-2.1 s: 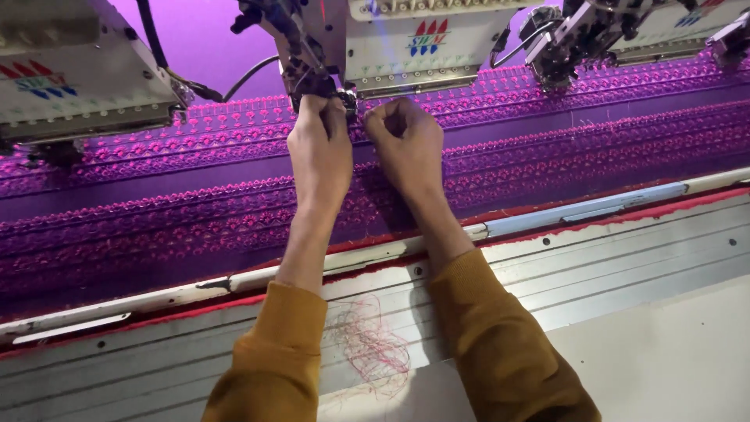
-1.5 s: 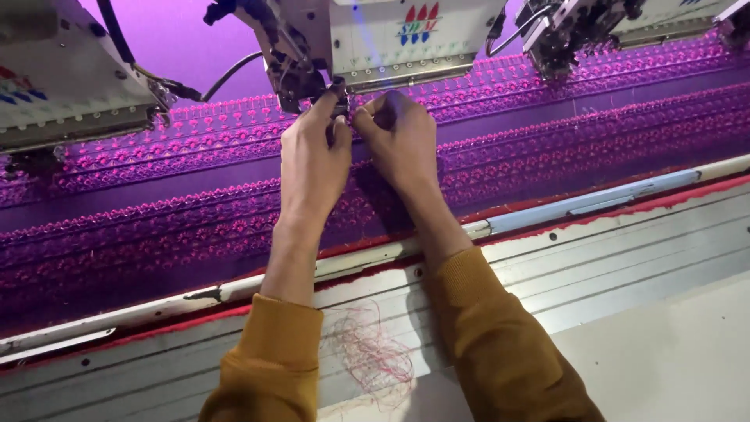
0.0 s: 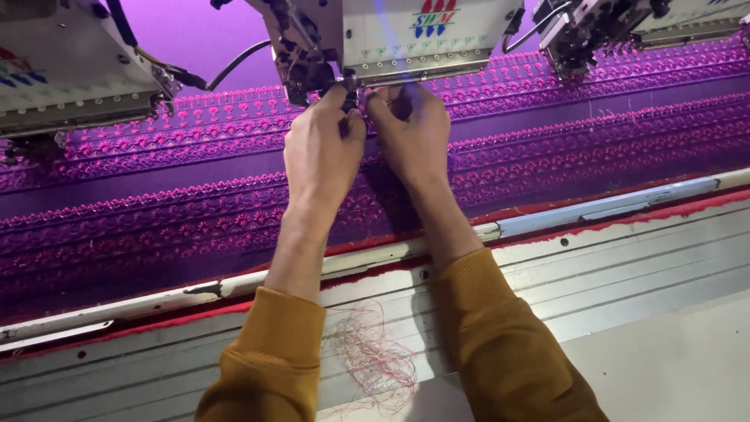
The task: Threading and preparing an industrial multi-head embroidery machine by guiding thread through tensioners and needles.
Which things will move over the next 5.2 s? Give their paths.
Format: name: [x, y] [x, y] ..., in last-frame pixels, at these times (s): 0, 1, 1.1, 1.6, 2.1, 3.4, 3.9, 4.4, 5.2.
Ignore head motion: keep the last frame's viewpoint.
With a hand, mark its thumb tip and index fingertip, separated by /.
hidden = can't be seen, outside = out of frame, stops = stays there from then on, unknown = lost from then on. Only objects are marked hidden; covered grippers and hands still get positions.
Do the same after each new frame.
left hand: [354, 117]/[352, 92] [356, 104]/[352, 105] [354, 105]/[351, 106] [345, 128]/[345, 120] [289, 124]/[286, 126] [328, 168]/[319, 160] [346, 164]/[345, 166] [358, 166]/[359, 162] [377, 190]/[377, 199]
right hand: [368, 98]/[377, 102] [373, 103]/[384, 117] [374, 102]/[379, 109] [403, 116]/[381, 108] [385, 129]/[368, 105] [380, 116]/[363, 90] [381, 114]/[359, 95] [383, 122]/[364, 92] [376, 117]/[357, 110]

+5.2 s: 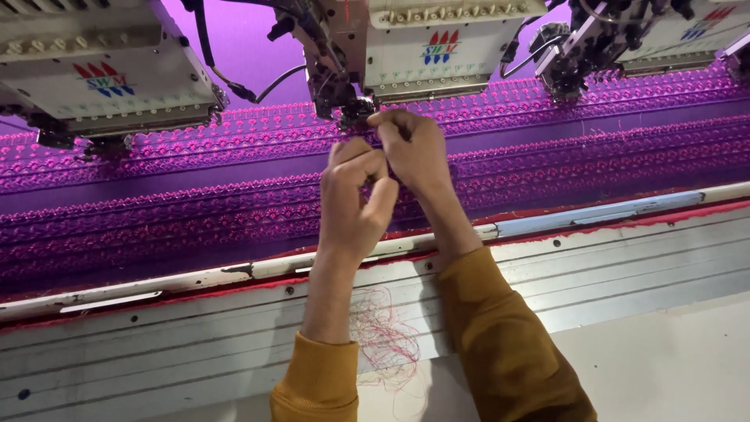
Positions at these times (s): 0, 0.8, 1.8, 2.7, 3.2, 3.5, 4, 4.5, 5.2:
left hand: [382, 188]/[382, 196] [373, 178]/[379, 184] [370, 245]/[376, 253] [374, 163]/[387, 175] [378, 174]/[382, 189] [371, 190]/[382, 204] [337, 198]/[343, 231] [374, 216]/[375, 239] [418, 369]/[390, 304]
right hand: [384, 129]/[367, 123] [390, 128]/[378, 110] [387, 139]/[379, 121] [405, 78]/[390, 71] [390, 96]/[382, 96] [392, 100]/[378, 94] [402, 137]/[394, 127] [403, 79]/[383, 82] [425, 169]/[407, 175]

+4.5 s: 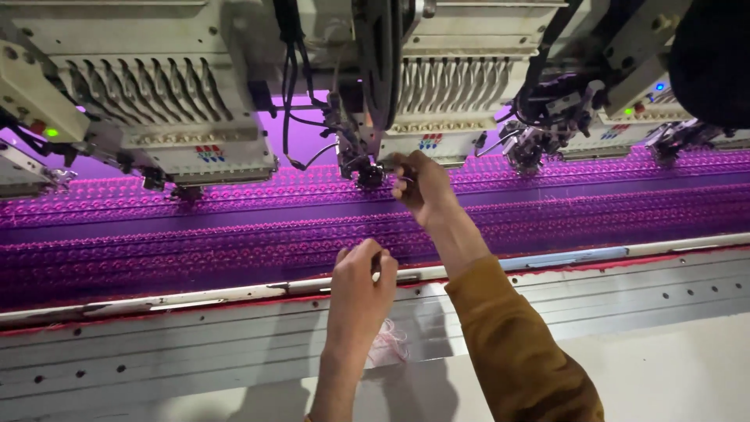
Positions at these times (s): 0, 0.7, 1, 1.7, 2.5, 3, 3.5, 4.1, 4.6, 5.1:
tangle of pink thread: [388, 343] [387, 351] [411, 397] outside hidden hidden hidden hidden hidden hidden
left hand: [383, 254]/[383, 271] [410, 374]/[390, 322] [425, 390]/[428, 384] outside unknown
right hand: [408, 156]/[394, 157] [421, 222]/[408, 225] [441, 313]/[386, 307] outside unknown

